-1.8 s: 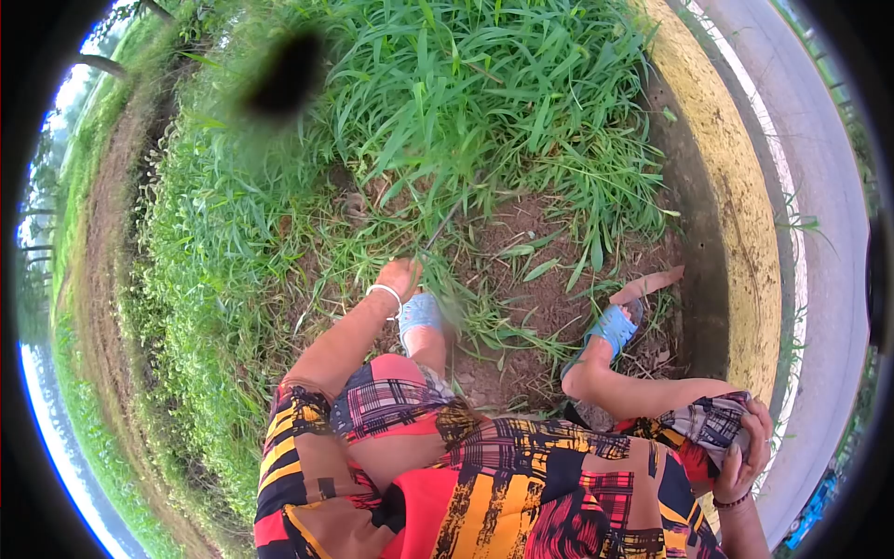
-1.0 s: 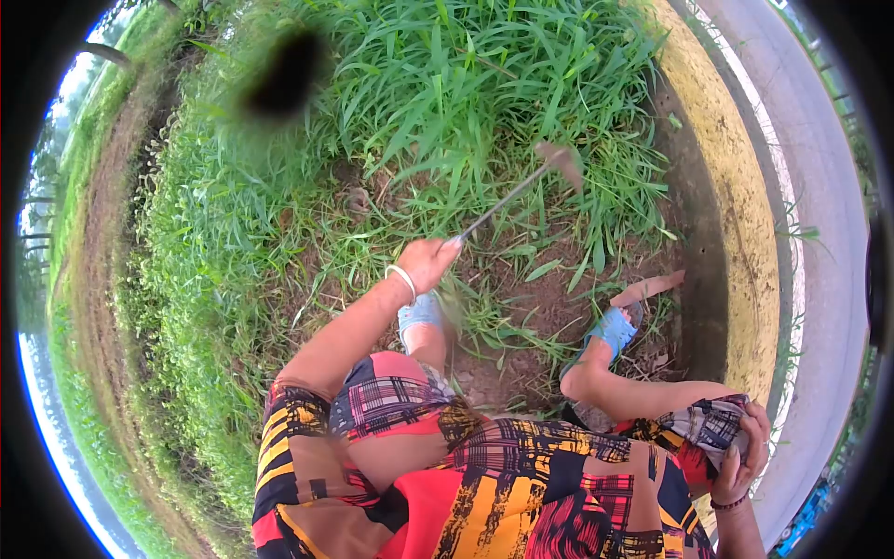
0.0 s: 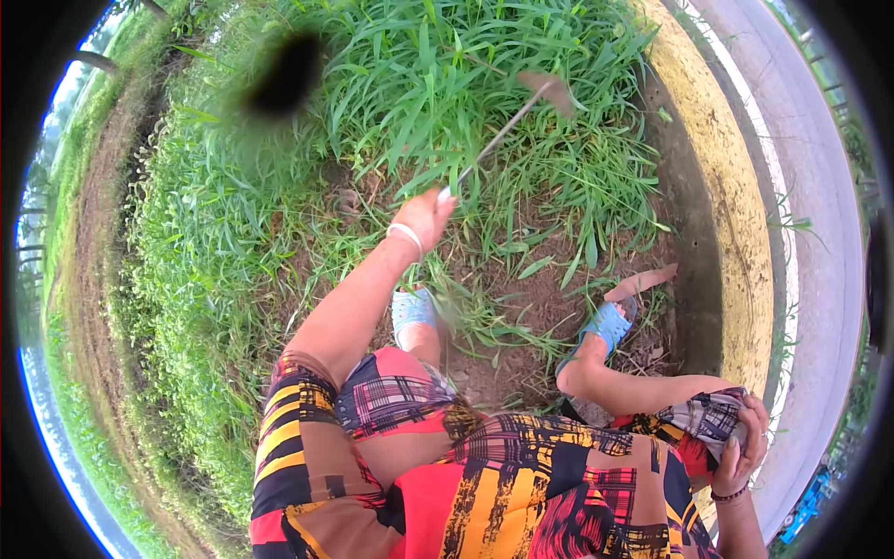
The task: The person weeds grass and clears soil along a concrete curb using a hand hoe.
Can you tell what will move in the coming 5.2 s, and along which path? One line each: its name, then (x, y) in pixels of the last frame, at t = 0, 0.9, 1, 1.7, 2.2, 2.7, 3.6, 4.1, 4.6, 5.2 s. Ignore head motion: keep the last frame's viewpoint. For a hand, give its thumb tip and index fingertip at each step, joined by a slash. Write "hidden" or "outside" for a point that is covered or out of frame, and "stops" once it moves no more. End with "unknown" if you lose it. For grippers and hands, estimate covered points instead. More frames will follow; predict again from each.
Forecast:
metal hand hoe: (504, 130) (436, 209) (431, 213) (420, 203) (432, 103) (421, 222) (445, 128) (449, 209) (446, 222) (445, 223)
left hand: (452, 200)/(440, 210) (414, 264)/(403, 265) (415, 280)/(397, 278) (408, 259)/(400, 266) (415, 209)/(414, 215) (401, 275)/(394, 289) (406, 227)/(406, 242) (412, 258)/(402, 268) (408, 266)/(393, 275) (406, 264)/(396, 269)

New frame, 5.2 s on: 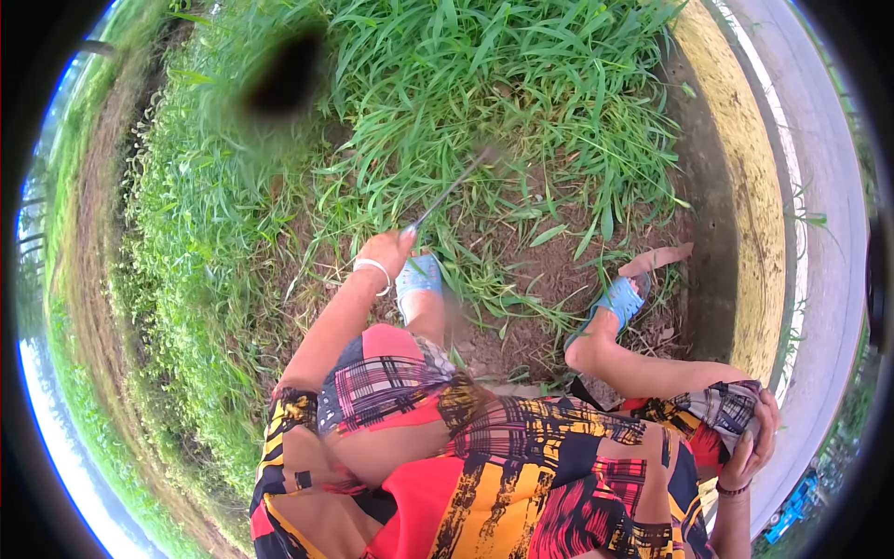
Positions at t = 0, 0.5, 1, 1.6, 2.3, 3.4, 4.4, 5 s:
metal hand hoe: (455, 184) (478, 112) (445, 109) (452, 168) (413, 156) (380, 112) (422, 191) (433, 196)
left hand: (413, 227)/(401, 232) (414, 206)/(409, 215) (392, 196)/(385, 206) (403, 228)/(392, 237) (383, 221)/(380, 240) (378, 212)/(385, 221) (390, 246)/(385, 261) (394, 253)/(382, 263)

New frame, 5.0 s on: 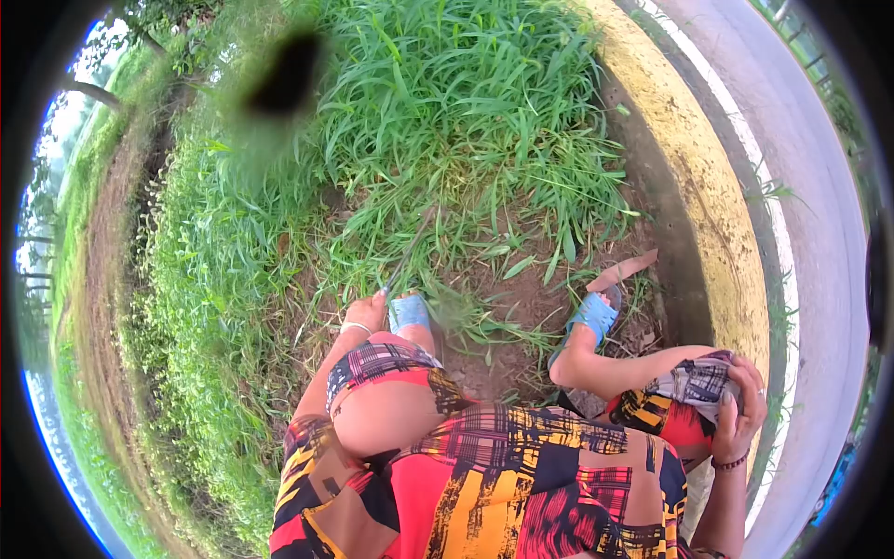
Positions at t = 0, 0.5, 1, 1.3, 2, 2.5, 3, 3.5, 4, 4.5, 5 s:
metal hand hoe: (413, 243) (412, 220) (385, 138) (471, 228) (479, 184) (496, 118) (475, 181) (495, 269) (486, 256) (498, 143) (485, 198)
left hand: (384, 293)/(376, 304) (386, 281)/(378, 280) (355, 221)/(369, 225) (486, 339)/(468, 320) (555, 442)/(561, 415) (553, 437)/(557, 418) (555, 441)/(557, 423) (549, 442)/(556, 420) (545, 441)/(551, 422) (544, 441)/(550, 418) (574, 438)/(572, 424)
right hand: (729, 398)/(735, 370) (721, 404)/(730, 383) (534, 326)/(525, 307) (458, 258)/(441, 279) (482, 285)/(489, 284) (486, 242)/(501, 256) (493, 274)/(506, 284) (508, 319)/(520, 320) (504, 309)/(517, 302) (483, 247)/(488, 253) (501, 284)/(509, 283)

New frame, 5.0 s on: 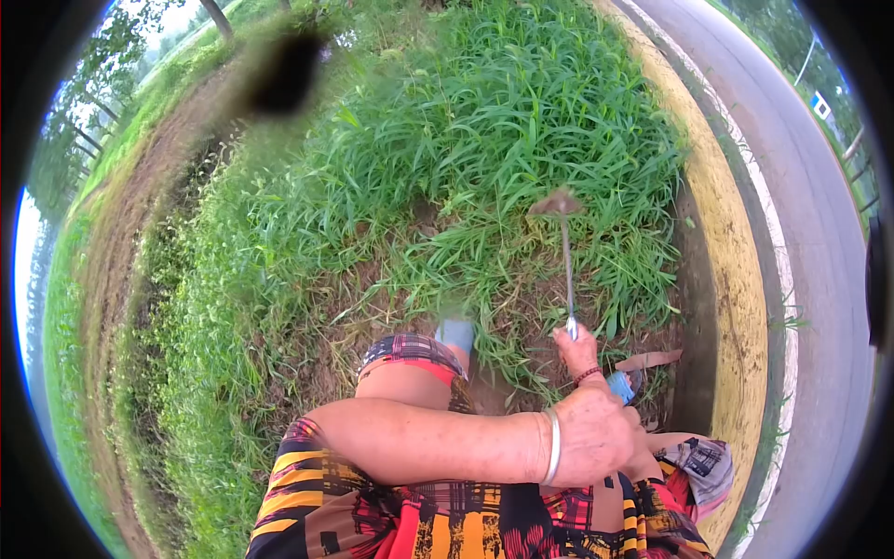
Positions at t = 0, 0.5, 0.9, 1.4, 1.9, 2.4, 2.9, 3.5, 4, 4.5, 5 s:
metal hand hoe: (567, 259) (539, 322) (577, 249) (591, 217) (552, 294) (545, 327) (593, 240) (581, 246) (550, 306) (604, 245) (605, 216)
left hand: (609, 446)/(611, 434) outside/(685, 539) outside outside outside (662, 540)/(672, 529) (671, 512)/(654, 503) (653, 538)/(646, 521) (646, 539)/(651, 520) (640, 542)/(644, 523) (638, 536)/(639, 515)
right hand: (556, 333)/(561, 335) (545, 373)/(549, 382) (550, 320)/(552, 332) (564, 295)/(564, 305) (553, 348)/(560, 359) (544, 374)/(550, 381) (566, 303)/(567, 313) (583, 321)/(584, 333) (554, 345)/(553, 361) (574, 306)/(574, 322) (579, 297)/(579, 308)

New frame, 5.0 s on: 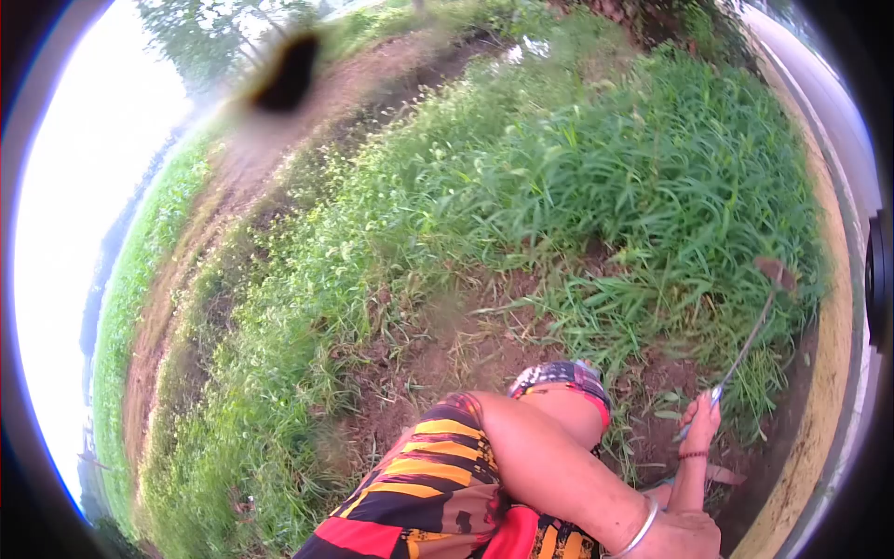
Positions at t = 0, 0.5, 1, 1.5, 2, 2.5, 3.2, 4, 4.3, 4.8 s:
metal hand hoe: (756, 328) (705, 374) (684, 412) (679, 398) (726, 328) (721, 349) (730, 348) (750, 310) (661, 392) (692, 362)
left hand: outside outside outside outside outside/(720, 556) outside/(721, 550) (687, 549)/(688, 537) (683, 548)/(685, 534) (670, 551)/(675, 537) (675, 553)/(678, 540)
right hand: (706, 392)/(701, 402) (672, 419)/(664, 432) (654, 448)/(647, 463) (649, 439)/(644, 454) (695, 380)/(687, 390) (697, 401)/(684, 409) (707, 395)/(689, 406) (712, 371)/(698, 378) (646, 434)/(632, 448) (667, 403)/(658, 418)

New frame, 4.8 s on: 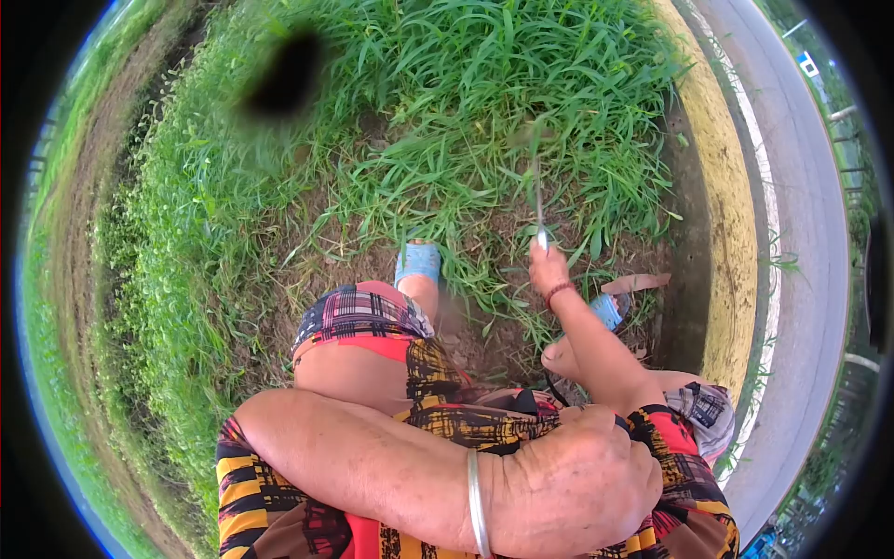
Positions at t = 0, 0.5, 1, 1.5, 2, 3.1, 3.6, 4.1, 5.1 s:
metal hand hoe: (538, 186) (580, 148) (554, 191) (582, 244) (651, 193) (617, 201) (553, 239) (588, 147) (547, 202)
left hand: (624, 496)/(619, 477) (624, 494)/(625, 475) (624, 490)/(646, 461) (634, 478)/(638, 460) (626, 477)/(646, 453) (624, 482)/(628, 460) (629, 482)/(627, 464) (617, 479)/(618, 460) (608, 478)/(607, 454)
right hand: (531, 242)/(531, 260) (557, 228)/(561, 241) (548, 260)/(539, 275) (559, 286)/(556, 299) (613, 246)/(614, 257) (596, 254)/(580, 266) (547, 291)/(540, 309) (578, 207)/(567, 225) (556, 254)/(549, 272)

